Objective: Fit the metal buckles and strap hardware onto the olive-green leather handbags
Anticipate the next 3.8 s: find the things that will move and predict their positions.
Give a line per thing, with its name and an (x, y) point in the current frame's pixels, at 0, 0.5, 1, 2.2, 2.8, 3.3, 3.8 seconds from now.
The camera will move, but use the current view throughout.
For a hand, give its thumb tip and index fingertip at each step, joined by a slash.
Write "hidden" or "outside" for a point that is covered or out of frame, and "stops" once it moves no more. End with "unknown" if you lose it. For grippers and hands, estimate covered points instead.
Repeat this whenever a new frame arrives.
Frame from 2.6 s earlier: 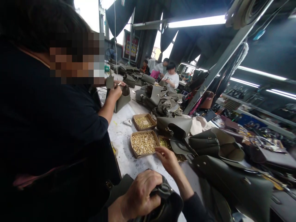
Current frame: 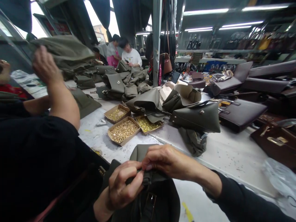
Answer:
olive-green leather handbag: (148, 191) (147, 190) (147, 190) (148, 192) (148, 191) (147, 190) (146, 205)
left hand: (140, 176)/(143, 180) (139, 174)/(142, 181) (139, 174)/(142, 182) (139, 174)/(143, 182) (139, 174)/(142, 179) (139, 174)/(143, 177) (142, 157)/(143, 154)
right hand: (145, 168)/(144, 174) (143, 170)/(142, 175) (145, 173)/(144, 175) (145, 174)/(143, 173) (145, 173)/(141, 172) (145, 169)/(143, 169) (145, 148)/(156, 153)

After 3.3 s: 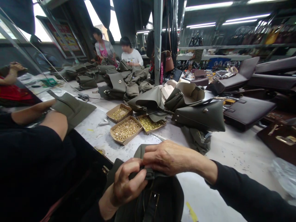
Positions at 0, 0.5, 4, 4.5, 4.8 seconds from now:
olive-green leather handbag: (150, 190) (150, 206) hidden hidden hidden
olive-green leather handbag: (148, 101) (148, 101) (139, 87) (133, 122) (165, 170)
left hand: (142, 174)/(146, 177) (144, 156)/(146, 153) (120, 65)/(124, 62) (116, 77)/(119, 76) (147, 132)/(151, 127)
right hand: (148, 169)/(146, 169) (148, 147)/(159, 152) unknown

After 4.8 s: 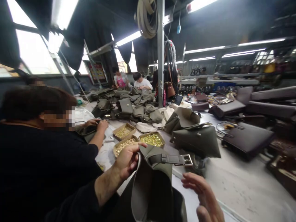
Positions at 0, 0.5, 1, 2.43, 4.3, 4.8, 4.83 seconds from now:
olive-green leather handbag: (153, 188) (149, 196) (158, 201) (163, 196) (164, 202) (161, 210) (161, 210)
olive fabric liner pouch: (194, 165) (194, 165) (194, 165) (211, 166) (211, 89) (163, 157) (162, 157)
left hand: (141, 150)/(145, 146) (148, 171)/(156, 168) (166, 177)/(169, 175) (163, 157)/(164, 157) (165, 164)/(168, 164) (155, 162)/(155, 166) (155, 162)/(155, 166)
right hand: (194, 208)/(186, 180) (184, 180)/(177, 172) (195, 176)/(185, 194) (233, 146)/(229, 149) (290, 73)/(273, 75) (182, 133)/(184, 138) (182, 134)/(184, 139)

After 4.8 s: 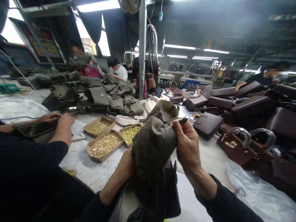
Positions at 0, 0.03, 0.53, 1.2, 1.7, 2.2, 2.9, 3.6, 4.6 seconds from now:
olive-green leather handbag: (150, 199) (150, 199) (151, 198) (150, 196) (145, 171) (150, 170) (154, 186) (143, 189) (123, 171)
olive fabric liner pouch: (154, 148) (153, 149) (154, 167) (142, 189) (144, 173) (148, 173) (145, 186) (137, 188) hidden
left hand: (141, 155)/(141, 159) (141, 155)/(141, 159) (145, 153)/(148, 156) (146, 151)/(147, 155) (142, 161)/(144, 161) (142, 162)/(146, 159) (146, 160)/(149, 149) (139, 163)/(142, 161) (118, 173)/(119, 170)
right hand: (175, 122)/(174, 128) (175, 123)/(174, 128) (159, 137)/(163, 141) (147, 173)/(147, 172) (152, 161)/(153, 163) (155, 161)/(154, 164) (153, 160)/(153, 162) (144, 164)/(146, 169) (119, 149)/(120, 151)

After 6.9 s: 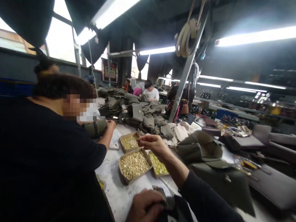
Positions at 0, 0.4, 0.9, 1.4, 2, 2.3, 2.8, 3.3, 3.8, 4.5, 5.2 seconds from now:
olive-green leather handbag: (173, 211) outside outside outside outside outside outside outside outside outside outside
small gold rivet: (138, 141) (177, 198) (176, 199) (179, 198) (179, 197) (178, 197) (177, 198) hidden hidden hidden hidden
left hand: (164, 205)/(168, 206) (167, 199)/(169, 197) (173, 199)/(174, 194) (177, 202)/(179, 197) (176, 202)/(178, 197) (177, 202)/(177, 197) (174, 203)/(177, 199) (173, 203)/(177, 198) (171, 205)/(177, 201) (170, 205)/(175, 201) (170, 202)/(172, 200)
right hand: (136, 141)/(137, 143) (180, 201)/(178, 200) (177, 202)/(178, 204) (179, 199)/(181, 202) (180, 198)/(181, 203) (179, 198)/(180, 202) (177, 199)/(180, 204) (177, 200)/(175, 194) (175, 204)/(175, 201) (173, 204)/(174, 201) (175, 201)/(177, 205)

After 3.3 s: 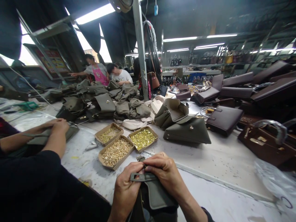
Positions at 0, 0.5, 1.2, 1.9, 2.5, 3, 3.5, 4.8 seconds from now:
olive-green leather handbag: (153, 198) (152, 199) (150, 202) (151, 201) (151, 201) (151, 202) (152, 204) (147, 201)
left hand: (143, 171)/(146, 166) (141, 173)/(146, 167) (140, 174)/(144, 169) (140, 172)/(143, 169) (141, 173)/(144, 169) (139, 174)/(144, 170) (137, 176)/(146, 172) (140, 168)/(138, 167)
right hand: (145, 168)/(142, 164) (145, 171)/(142, 169) (144, 171)/(142, 170) (146, 168)/(146, 171) (145, 168)/(145, 171) (146, 169)/(145, 173) (148, 170)/(147, 173) (144, 168)/(143, 172)

